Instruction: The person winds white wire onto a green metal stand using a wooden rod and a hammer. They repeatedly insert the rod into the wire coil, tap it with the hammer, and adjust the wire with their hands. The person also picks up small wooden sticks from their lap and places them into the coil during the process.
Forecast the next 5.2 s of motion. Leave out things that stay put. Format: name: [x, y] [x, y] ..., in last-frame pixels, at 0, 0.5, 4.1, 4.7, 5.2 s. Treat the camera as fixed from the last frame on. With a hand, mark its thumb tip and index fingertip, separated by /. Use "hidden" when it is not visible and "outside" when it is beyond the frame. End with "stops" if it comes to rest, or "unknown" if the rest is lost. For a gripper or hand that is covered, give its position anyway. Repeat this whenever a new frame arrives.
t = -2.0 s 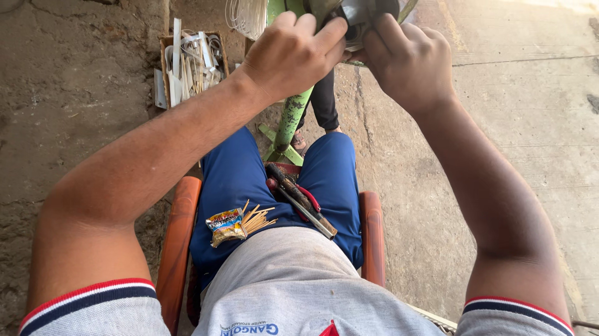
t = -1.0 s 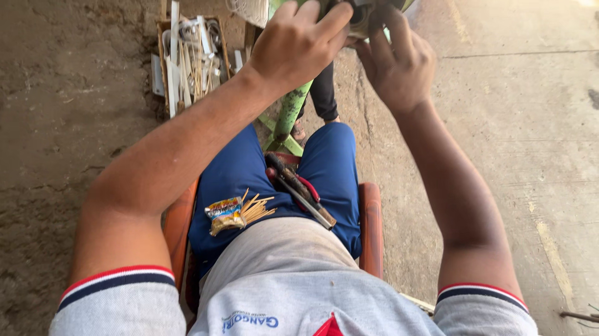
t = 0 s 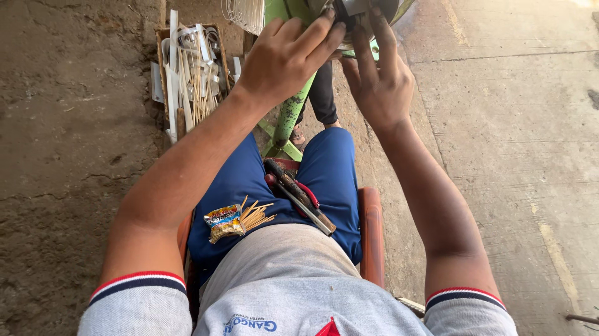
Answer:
motor stator in round metal housing: [358, 13] [343, 17] [346, 15] [349, 15] [355, 15]
left hand: [330, 48]/[332, 25] [322, 46]/[322, 24] [326, 66]/[321, 33] [366, 51]/[339, 33] [331, 57]/[334, 43]
right hand: [347, 57]/[360, 27] [354, 54]/[351, 28] [380, 6]/[375, 2] [376, 43]/[366, 38] [356, 46]/[359, 43]

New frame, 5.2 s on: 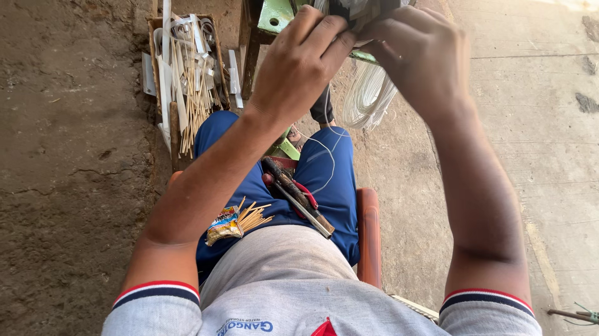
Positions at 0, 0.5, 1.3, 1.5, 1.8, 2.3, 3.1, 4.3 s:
small colorful foil packet: [224, 225] [224, 225] [224, 225] [224, 225] [224, 225] [239, 206] [228, 205] [227, 226]
left hand: [336, 51]/[340, 37] [337, 49]/[342, 40] [327, 27]/[328, 27] [311, 31]/[340, 21] [249, 154]/[254, 147] [251, 201]/[247, 190] [234, 195]/[230, 191] [282, 166]/[286, 166]
right hand: [363, 41]/[367, 38] [368, 56]/[370, 42] [383, 35]/[376, 32] [380, 41]/[384, 26] [358, 180]/[362, 174] [271, 196]/[266, 187] [276, 191]/[270, 184] [315, 178]/[312, 170]

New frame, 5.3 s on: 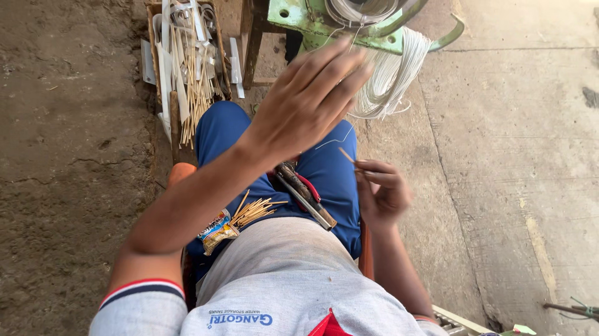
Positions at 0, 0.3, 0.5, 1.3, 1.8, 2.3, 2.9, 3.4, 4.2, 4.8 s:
motor stator in round metal housing: [365, 6] outside outside outside outside outside outside outside outside outside
left hand: [355, 96]/[364, 64] [365, 36]/outside [362, 38]/[362, 1] [364, 31]/outside [361, 30]/outside [363, 31]/outside [388, 38]/outside [387, 38]/outside [414, 14]/outside [395, 4]/outside
right hand: [359, 172]/[368, 175] [353, 162]/[357, 163] [356, 160]/[359, 162] [350, 156]/[353, 157] [350, 157]/[352, 158] [351, 158]/[354, 158] [354, 156]/[357, 156] [353, 156]/[355, 157] [453, 34]/[455, 49] outside

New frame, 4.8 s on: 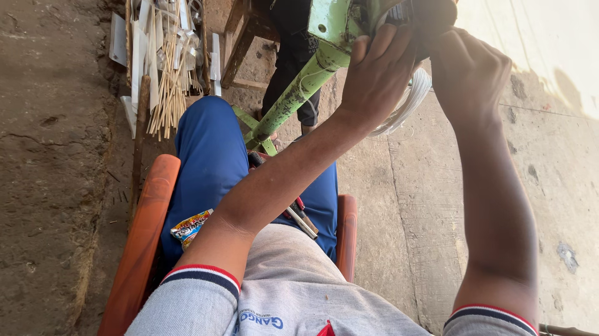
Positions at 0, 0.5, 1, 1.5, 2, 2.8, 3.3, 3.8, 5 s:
red-tipped mallet with metal handle: [297, 218] [297, 218] [297, 218] [297, 218] [297, 218] [297, 218] [297, 218] [291, 211] [451, 238]
left hand: [406, 54]/[407, 46] [400, 73]/[404, 44] [396, 76]/[411, 40] [394, 83]/[414, 35] [397, 74]/[421, 36] [409, 50]/[420, 44] unknown
right hand: [450, 28]/[440, 51] [446, 40]/[447, 66] [434, 43]/[437, 59] [427, 36]/[432, 46] [449, 42]/[441, 46] [441, 37]/[442, 19] [445, 38]/[446, 53] [275, 194]/[278, 189] [404, 200]/[417, 191]

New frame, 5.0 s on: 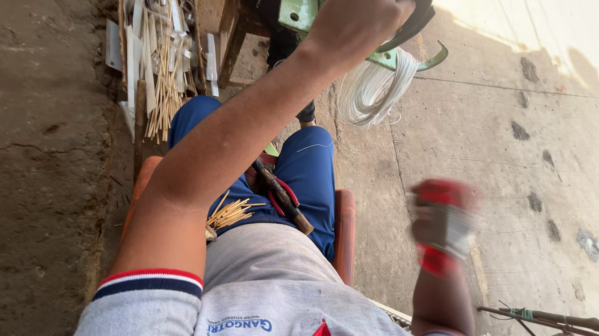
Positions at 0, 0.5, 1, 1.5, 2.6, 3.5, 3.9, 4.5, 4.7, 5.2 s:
red-tipped mallet with metal handle: [444, 229] [416, 89] [414, 70] [415, 89] [409, 72] [425, 84] [414, 75] [418, 65] [411, 66] [412, 79]
motor stator in round metal housing: [412, 11] [415, 9] [415, 4] [415, 2] [411, 0] [411, 5] [411, 1] [402, 7] [400, 4] [401, 1]
left hand: [385, 8]/[392, 9] [389, 11]/[389, 12] [390, 13]/[383, 14] [390, 11]/[380, 14] [392, 17]/[379, 18] [391, 10]/[377, 17] [389, 16]/[389, 9] [368, 52]/[378, 32] [367, 52]/[381, 31] [367, 49]/[378, 27]
right hand: [399, 192]/[412, 182] [416, 100]/[417, 99] [417, 89]/[418, 77] [425, 103]/[419, 92] [422, 87]/[418, 72] [427, 89]/[425, 76] [429, 88]/[431, 84] [436, 83]/[432, 71] [433, 80]/[426, 72] [426, 91]/[424, 81]

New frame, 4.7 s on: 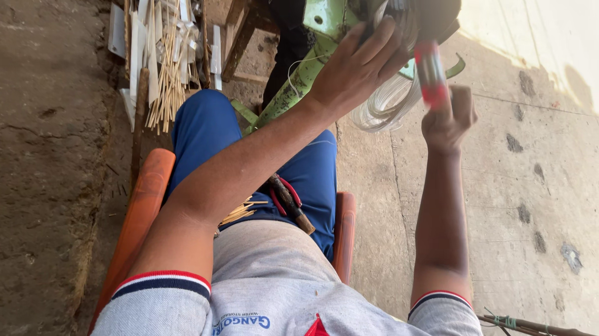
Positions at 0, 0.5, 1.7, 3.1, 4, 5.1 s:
red-tipped mallet with metal handle: [432, 79] [436, 92] [428, 53] [441, 47] [452, 53] [457, 122]
left hand: [383, 60]/[400, 42] [384, 57]/[399, 37] [383, 61]/[397, 46] [388, 57]/[402, 49] [388, 57]/[396, 50] [396, 78]/[394, 41]
right hand: [444, 93]/[439, 85] [437, 103]/[437, 94] [447, 82]/[435, 64] [492, 67]/[496, 85] [511, 65]/[502, 86] [472, 140]/[471, 142]

